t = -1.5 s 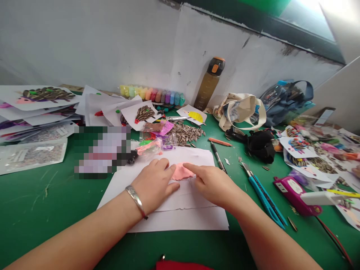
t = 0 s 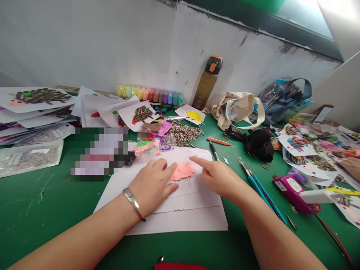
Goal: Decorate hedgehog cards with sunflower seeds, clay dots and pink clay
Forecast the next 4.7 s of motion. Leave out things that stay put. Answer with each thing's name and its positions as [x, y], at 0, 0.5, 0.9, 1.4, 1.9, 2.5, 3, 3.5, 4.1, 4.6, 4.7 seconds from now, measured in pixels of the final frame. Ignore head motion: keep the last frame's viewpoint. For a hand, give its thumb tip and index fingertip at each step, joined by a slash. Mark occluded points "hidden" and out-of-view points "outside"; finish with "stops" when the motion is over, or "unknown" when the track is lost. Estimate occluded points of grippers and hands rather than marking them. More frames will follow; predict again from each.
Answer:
left hand: [175, 182]/[177, 169] [176, 182]/[176, 171] [175, 184]/[177, 171] [174, 184]/[173, 178] [171, 184]/[168, 184] [175, 182]/[172, 175] [176, 181]/[176, 167] [179, 184]/[179, 165] [179, 187]/[178, 171] [177, 182]/[175, 176] [176, 182]/[175, 175]
right hand: [206, 174]/[190, 159] [205, 174]/[188, 161] [208, 176]/[191, 166] [205, 180]/[186, 171] [182, 183]/[179, 171] [182, 180]/[181, 170] [183, 180]/[181, 169] [184, 180]/[181, 169] [185, 183]/[181, 171] [178, 181]/[176, 168] [179, 180]/[177, 168]

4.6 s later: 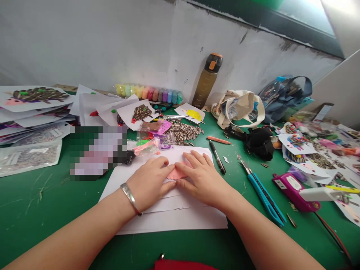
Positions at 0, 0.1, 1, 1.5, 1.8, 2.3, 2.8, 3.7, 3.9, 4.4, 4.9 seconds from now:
left hand: [176, 181]/[175, 175] [176, 181]/[175, 174] [174, 181]/[172, 177] [174, 181]/[172, 176] [175, 181]/[175, 171] [175, 181]/[174, 175] [174, 191]/[177, 176] [175, 199]/[182, 178] stops
right hand: [178, 180]/[176, 167] [179, 179]/[176, 167] [178, 180]/[177, 163] [181, 177]/[180, 161] [179, 180]/[177, 164] [177, 181]/[174, 164] [195, 186]/[186, 169] [200, 187]/[191, 174] [200, 189]/[192, 177] [200, 186]/[191, 176] [200, 185]/[191, 176]

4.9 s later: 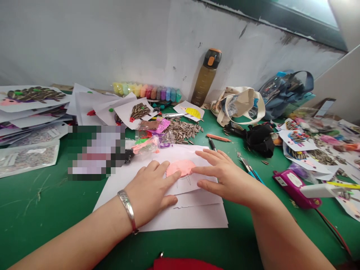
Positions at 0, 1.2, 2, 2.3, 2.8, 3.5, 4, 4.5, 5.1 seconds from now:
right hand: [199, 183]/[191, 174] [195, 185]/[186, 180] [196, 184]/[188, 178] [196, 184]/[189, 179] [196, 184]/[190, 183] [195, 185]/[186, 178] [194, 185]/[185, 180] [196, 181]/[188, 177] [196, 183]/[189, 184]

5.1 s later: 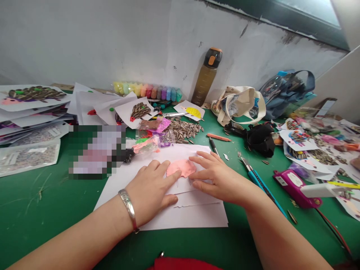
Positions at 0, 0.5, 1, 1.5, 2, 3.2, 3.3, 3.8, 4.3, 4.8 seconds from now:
pink clay piece: [182, 168] [181, 168] [181, 167] [181, 167] [181, 167] [180, 169] [178, 170] [174, 169] [172, 171] [170, 171]
left hand: [174, 196]/[181, 175] [175, 196]/[181, 175] [175, 196]/[181, 176] [175, 196]/[181, 175] [176, 196]/[180, 176] [172, 185]/[173, 177] [170, 179]/[171, 175] [170, 171]/[170, 174] [169, 172]/[171, 175] [167, 173]/[170, 175]
right hand: [196, 182]/[189, 183] [196, 181]/[189, 181] [194, 184]/[183, 177] [192, 186]/[183, 181] [191, 187]/[181, 181] [188, 180]/[179, 175] [184, 177]/[177, 168] [176, 173]/[173, 161] [174, 175]/[171, 167] [172, 173]/[171, 167]

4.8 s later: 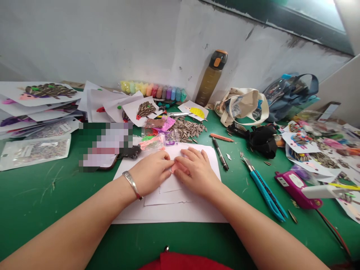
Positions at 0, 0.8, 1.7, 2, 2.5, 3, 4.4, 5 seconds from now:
pink clay piece: [175, 168] [181, 166] [183, 167] [185, 166] [184, 166] [185, 165] [189, 164] [189, 163]
left hand: [172, 170]/[175, 172] [170, 176]/[172, 175] [173, 174]/[177, 164] [177, 175]/[176, 168] [178, 175]/[179, 161] [180, 173]/[180, 159] [193, 168]/[187, 159] [190, 169]/[188, 156]
right hand: [176, 170]/[175, 164] [187, 178]/[177, 173] [194, 172]/[186, 163] [198, 168]/[193, 159] [197, 172]/[191, 161] [197, 172]/[191, 161] [197, 169]/[194, 162] [197, 169]/[192, 153]

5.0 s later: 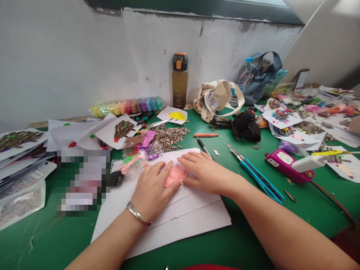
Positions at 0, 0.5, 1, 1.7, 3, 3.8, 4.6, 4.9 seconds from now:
left hand: [178, 181]/[175, 166] [177, 182]/[173, 167] [174, 184]/[174, 171] [176, 193]/[175, 176] [177, 197]/[176, 177] stops
right hand: [184, 179]/[177, 163] [186, 177]/[178, 162] [189, 187]/[181, 173] [194, 189]/[181, 174] [190, 191]/[180, 170] [189, 190]/[180, 169] [190, 188]/[179, 163] [187, 193]/[178, 167]

